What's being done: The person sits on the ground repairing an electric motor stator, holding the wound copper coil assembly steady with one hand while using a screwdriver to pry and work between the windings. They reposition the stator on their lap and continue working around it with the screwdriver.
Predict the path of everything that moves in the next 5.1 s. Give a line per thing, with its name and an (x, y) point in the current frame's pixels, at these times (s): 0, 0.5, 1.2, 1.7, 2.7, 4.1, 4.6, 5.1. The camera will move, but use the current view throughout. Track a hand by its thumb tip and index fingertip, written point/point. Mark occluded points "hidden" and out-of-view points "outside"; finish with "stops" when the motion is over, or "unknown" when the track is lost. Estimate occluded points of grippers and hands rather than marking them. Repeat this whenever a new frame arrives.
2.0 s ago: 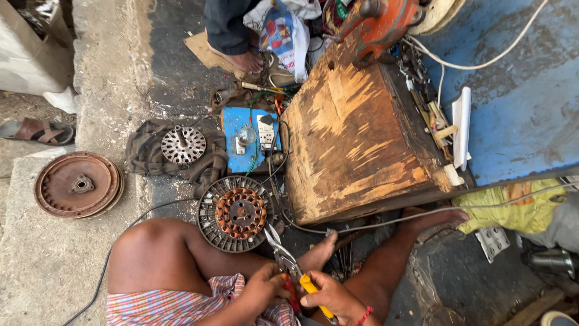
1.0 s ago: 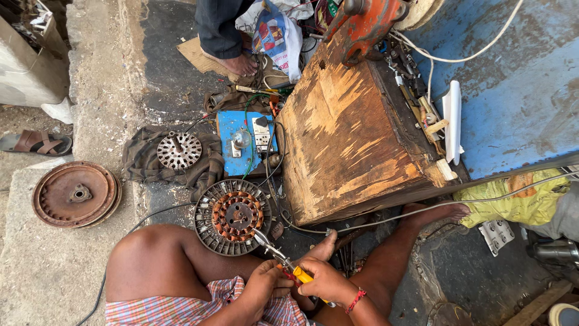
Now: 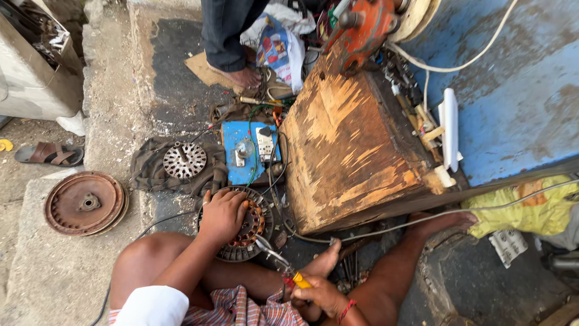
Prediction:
right hand: (298, 293)/(289, 286) (303, 291)/(298, 282) (295, 292)/(292, 281) (296, 286)/(295, 279) (296, 290)/(296, 281) (440, 187)/(479, 211) (430, 174)/(485, 203) (486, 219)/(490, 200)

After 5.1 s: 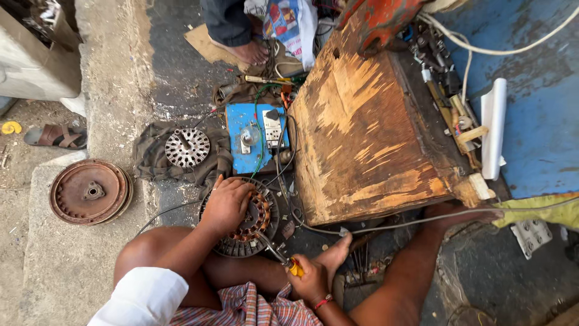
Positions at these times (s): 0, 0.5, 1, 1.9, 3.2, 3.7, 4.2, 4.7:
metal snips with yellow and red handles: (283, 258) (285, 249) (286, 231) (278, 238) (284, 232) (287, 232) (281, 236) (269, 238)
copper-wound motor stator: (246, 216) (243, 209) (241, 200) (239, 206) (240, 198) (243, 196) (242, 201) (236, 208)
left hand: (247, 195)/(251, 186) (249, 187)/(245, 178) (252, 174)/(229, 166) (243, 174)/(230, 171) (242, 167)/(229, 164) (244, 169)/(229, 170) (241, 168)/(230, 171) (237, 174)/(227, 175)
right hand: (521, 218)/(526, 194) (318, 233)/(330, 222) (294, 241)/(299, 234) (283, 247)/(289, 234) (290, 242)/(298, 237) (300, 249)/(306, 242) (286, 250)/(293, 242) (271, 245)/(278, 237)

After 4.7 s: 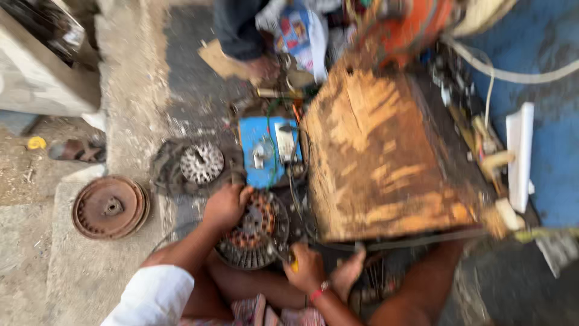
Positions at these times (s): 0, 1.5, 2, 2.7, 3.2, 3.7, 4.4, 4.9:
metal snips with yellow and red handles: (282, 253) (308, 243) (313, 245) (316, 242) stops
copper-wound motor stator: (249, 223) (260, 216) stops
left hand: (250, 189)/(240, 189) (258, 195)/(253, 188) stops
right hand: (284, 259)/(291, 251) (319, 261)/(322, 248) (328, 261)/(331, 252) (327, 257)/(331, 247) (335, 242)/(335, 241) (320, 257)/(323, 243) (326, 246)/(330, 245) (323, 252)/(319, 233)

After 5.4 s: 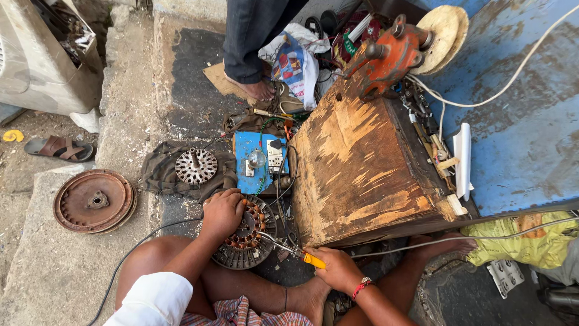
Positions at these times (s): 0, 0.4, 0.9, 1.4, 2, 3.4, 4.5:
metal snips with yellow and red handles: (295, 252) (292, 257) (290, 255) (288, 256) (287, 254) (284, 262) (284, 255)
right hand: (321, 271)/(306, 248) (304, 279)/(296, 261) (318, 269)/(304, 247) (314, 274)/(301, 253) (315, 272)/(302, 254) (292, 274)/(294, 262) (293, 271)/(294, 253)

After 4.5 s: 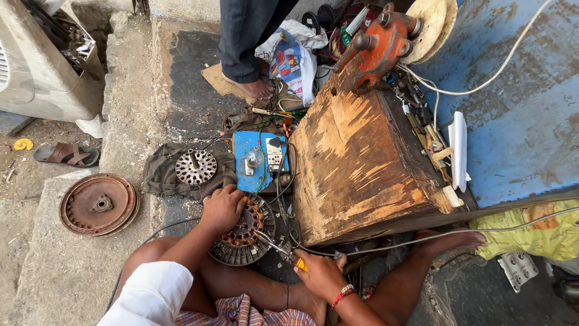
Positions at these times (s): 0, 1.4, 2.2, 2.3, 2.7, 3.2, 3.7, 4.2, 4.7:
right hand: (296, 269)/(297, 251) (283, 263)/(294, 260) (281, 260)/(289, 256) (280, 260)/(292, 257) (291, 265)/(299, 248) (293, 260)/(307, 254) (285, 263)/(297, 255) (289, 261)/(301, 254) (295, 259)/(304, 252)

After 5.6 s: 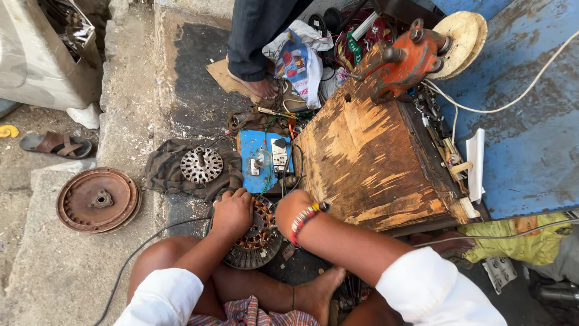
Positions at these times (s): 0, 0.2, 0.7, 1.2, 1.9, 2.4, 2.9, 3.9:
metal snips with yellow and red handles: (275, 207) (284, 184) (298, 236) (302, 246) (298, 252) stops
right hand: (291, 221)/(293, 218) (272, 215)/(274, 208) (317, 245)/(316, 236) (315, 265)/(316, 247) (311, 270)/(314, 255) (304, 280)/(306, 278) (317, 280)/(311, 265) (298, 270)/(316, 265)

